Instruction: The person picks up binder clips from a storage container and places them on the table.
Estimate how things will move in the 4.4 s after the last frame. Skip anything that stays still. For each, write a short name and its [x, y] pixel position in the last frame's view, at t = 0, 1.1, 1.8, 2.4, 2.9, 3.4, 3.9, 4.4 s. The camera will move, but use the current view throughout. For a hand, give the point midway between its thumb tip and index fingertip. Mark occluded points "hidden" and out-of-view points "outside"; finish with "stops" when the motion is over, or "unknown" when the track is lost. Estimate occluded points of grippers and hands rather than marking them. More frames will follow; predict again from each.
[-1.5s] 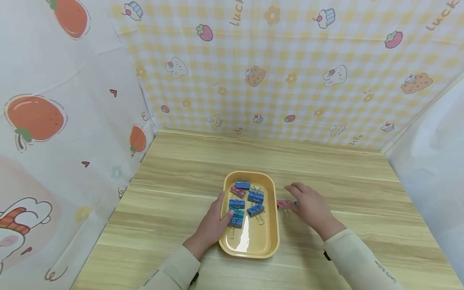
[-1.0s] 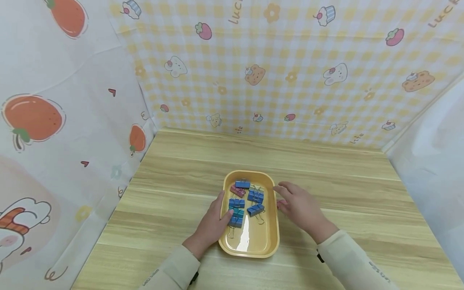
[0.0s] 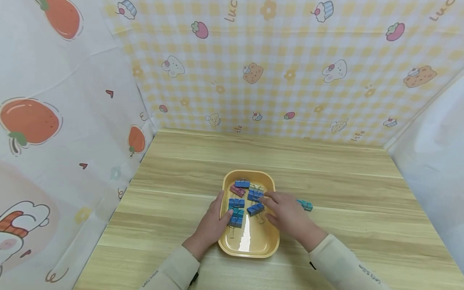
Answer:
right hand: [260, 209] [251, 217] [247, 218] stops

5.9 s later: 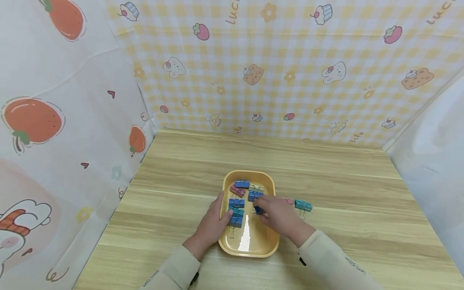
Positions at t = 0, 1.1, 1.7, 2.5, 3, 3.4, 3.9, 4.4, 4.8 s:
blue binder clip: [259, 210] [276, 198] [287, 196] [302, 195] [313, 194] [318, 197] [320, 201] [320, 205] [320, 206]
right hand: [254, 213] [270, 200] [280, 198] [297, 196] [308, 196] [313, 199] [316, 203] [317, 206] [317, 208]

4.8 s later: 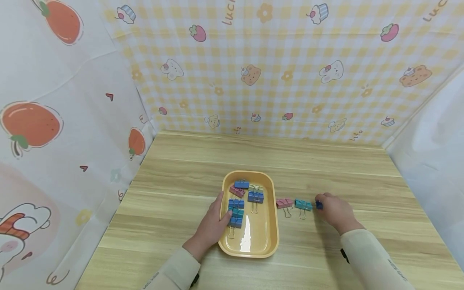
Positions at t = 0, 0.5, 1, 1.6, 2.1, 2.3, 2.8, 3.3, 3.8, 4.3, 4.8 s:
right hand: [317, 207] [317, 208] [317, 209] [317, 210] [316, 209] [316, 210] [315, 205] [308, 198] [293, 191] [279, 191] [268, 192]

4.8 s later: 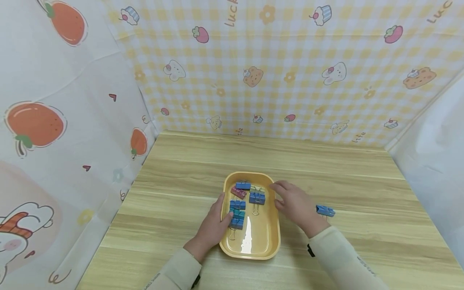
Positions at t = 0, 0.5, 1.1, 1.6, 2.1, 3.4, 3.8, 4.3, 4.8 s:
right hand: [270, 194] [259, 200] [252, 204] [249, 205] stops

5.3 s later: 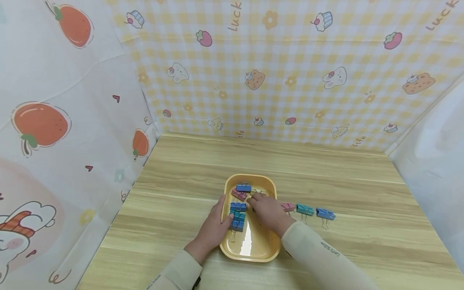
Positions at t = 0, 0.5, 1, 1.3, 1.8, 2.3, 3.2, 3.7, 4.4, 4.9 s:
blue binder clip: hidden [254, 208] [255, 207] [256, 206] [262, 203] [270, 200] [286, 198] [293, 196] [307, 197] [318, 198]
right hand: [249, 207] [248, 206] [249, 204] [250, 203] [257, 202] [264, 198] [278, 198] [289, 195] [302, 195] [315, 196]

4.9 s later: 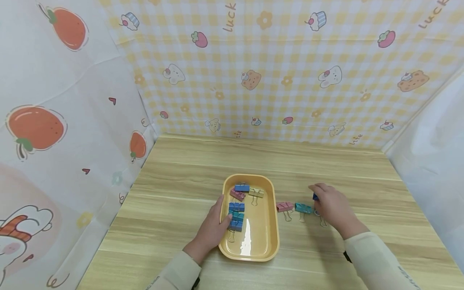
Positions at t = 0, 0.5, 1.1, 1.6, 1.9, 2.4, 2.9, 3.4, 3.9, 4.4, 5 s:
blue binder clip: [315, 197] [325, 199] [332, 202] [338, 206] [340, 207] [341, 210] [340, 211] [338, 212] stops
right hand: [312, 195] [321, 198] [329, 201] [333, 206] [335, 207] [336, 210] [336, 212] stops

